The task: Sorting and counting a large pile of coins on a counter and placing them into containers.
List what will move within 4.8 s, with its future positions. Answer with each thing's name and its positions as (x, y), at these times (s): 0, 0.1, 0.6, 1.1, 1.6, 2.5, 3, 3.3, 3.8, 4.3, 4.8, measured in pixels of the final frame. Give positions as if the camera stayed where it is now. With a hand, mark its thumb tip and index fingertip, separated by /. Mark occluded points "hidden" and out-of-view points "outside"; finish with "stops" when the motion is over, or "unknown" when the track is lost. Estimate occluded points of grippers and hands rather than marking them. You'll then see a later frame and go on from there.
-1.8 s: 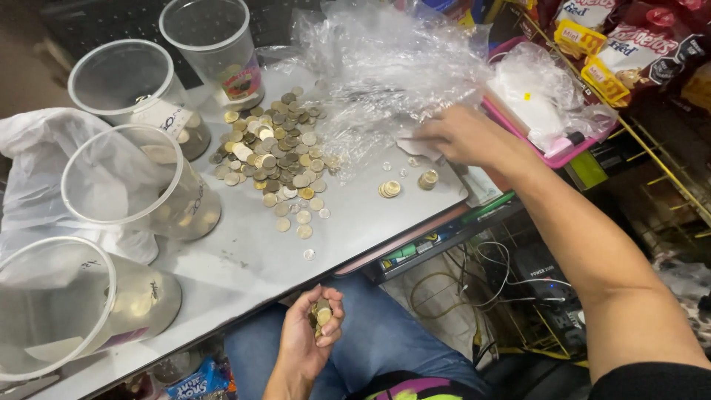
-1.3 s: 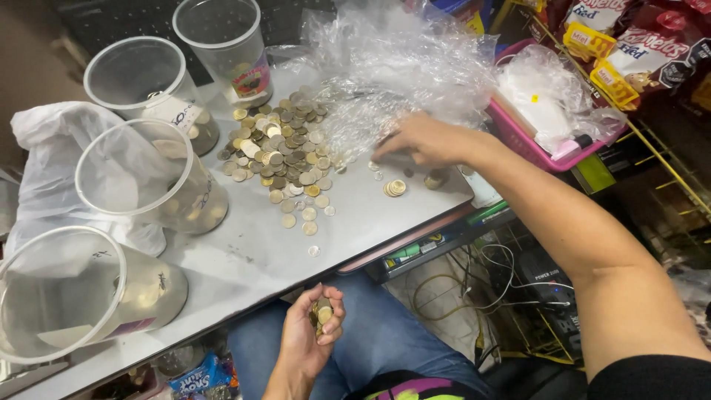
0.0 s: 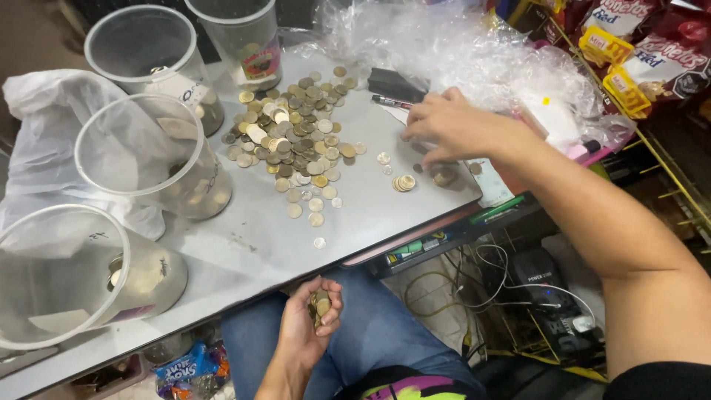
crumpled clear plastic bag: (467, 61) (456, 66) (456, 66) (456, 66) (456, 66) (456, 66) (446, 68) (430, 49) (417, 41) (423, 53) (423, 53)
handful of gold-colored coins: (320, 307) (319, 308) (317, 310) (322, 305) (339, 296) (340, 300) (331, 303) stops
left hand: (321, 279)/(337, 288) (320, 281)/(335, 290) (316, 281)/(332, 290) (321, 277)/(338, 286) (342, 271)/(359, 276) (338, 272)/(366, 272) (332, 275)/(351, 282) (327, 274)/(346, 280) (324, 276)/(344, 283) (329, 268)/(343, 274) (325, 271)/(342, 277)
right hand: (422, 173)/(404, 141) (413, 169)/(402, 140) (377, 175)/(376, 168) (352, 188)/(344, 160) (362, 244)/(355, 215) (355, 282)/(343, 260) (459, 110)/(439, 119) (477, 98)/(473, 97) (454, 89)/(440, 77) (382, 167)/(376, 141) (338, 221)/(326, 189)

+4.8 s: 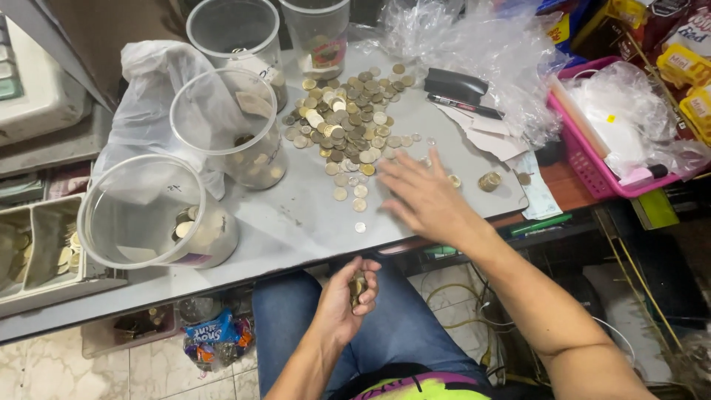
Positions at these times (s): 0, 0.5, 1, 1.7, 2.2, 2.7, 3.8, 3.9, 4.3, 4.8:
handful of gold-colored coins: (357, 289) (362, 289) (352, 289) (294, 218) (206, 111) hidden hidden hidden hidden hidden
left hand: (360, 258)/(376, 265) (364, 260)/(382, 266) (356, 261)/(370, 271) (300, 240)/(320, 257) (110, 48)/(220, 68) (281, 65)/(248, 57) (333, 172)/(325, 170) (331, 175)/(325, 169) (371, 269)/(377, 284) (362, 260)/(369, 275)
right hand: (382, 209)/(374, 178) (376, 274)/(363, 259) (391, 190)/(391, 165) (381, 227)/(376, 204) (385, 247)/(376, 216) (401, 235)/(388, 237) (497, 159)/(493, 151) (441, 197)/(437, 184) (396, 235)/(393, 195) (361, 273)/(353, 236)

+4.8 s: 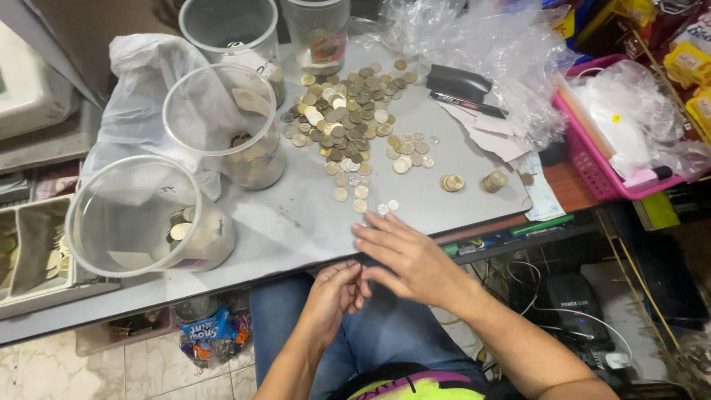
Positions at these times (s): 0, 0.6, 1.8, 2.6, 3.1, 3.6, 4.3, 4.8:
handful of silver coins: hidden hidden (322, 300) (325, 298) (327, 299) (326, 295) (335, 297) (338, 292)
left hand: (361, 263)/(368, 278) (352, 268)/(357, 273) (326, 271)/(343, 273) (325, 271)/(347, 276) (333, 272)/(350, 274) (333, 268)/(348, 272) (339, 266)/(354, 270) (331, 263)/(358, 257)
right hand: (360, 278)/(352, 240) (366, 322)/(345, 287) (321, 272)/(310, 218) (340, 310)/(316, 271) (356, 150)/(367, 107) (320, 139)/(324, 111) (358, 241)/(345, 202) (365, 253)/(366, 207)

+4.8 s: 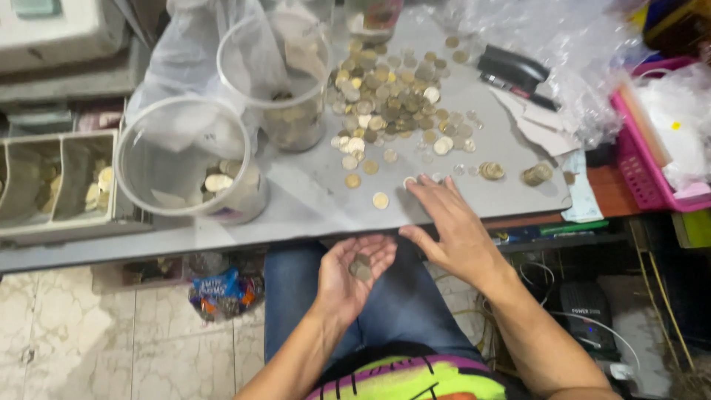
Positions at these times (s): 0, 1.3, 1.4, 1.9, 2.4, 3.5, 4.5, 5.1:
handful of silver coins: (360, 268) (357, 268) (359, 267) (357, 267) (351, 269) (338, 268) (344, 268) (350, 265)
left hand: (357, 238)/(383, 236) (363, 245)/(375, 249) (363, 242)/(374, 249) (363, 244)/(375, 248) (351, 245)/(371, 243) (344, 247)/(354, 249) (349, 245)/(364, 251) (352, 242)/(364, 247)
right hand: (397, 232)/(404, 185) (369, 232)/(369, 168) (371, 242)/(363, 182) (390, 242)/(388, 177) (357, 268)/(346, 214) (332, 188)/(340, 129) (370, 214)/(371, 150) (362, 277)/(346, 224)

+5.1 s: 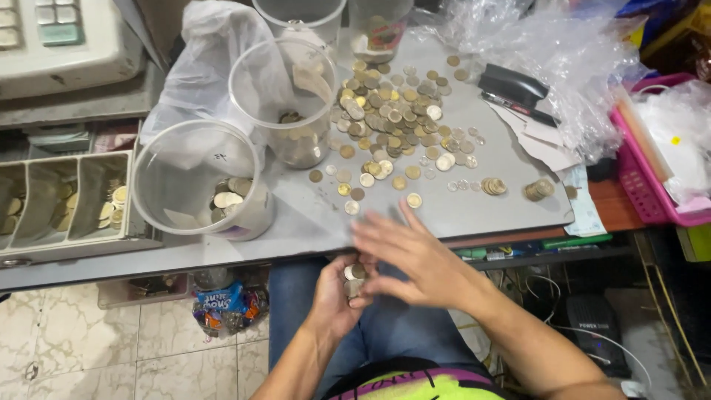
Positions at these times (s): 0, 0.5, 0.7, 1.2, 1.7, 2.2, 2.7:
right hand: (366, 292)/(350, 239) (368, 265)/(367, 209) (371, 254)/(364, 197) (377, 294)/(361, 239) (385, 213)/(387, 165) (367, 220)/(372, 163) (375, 246)/(369, 195)

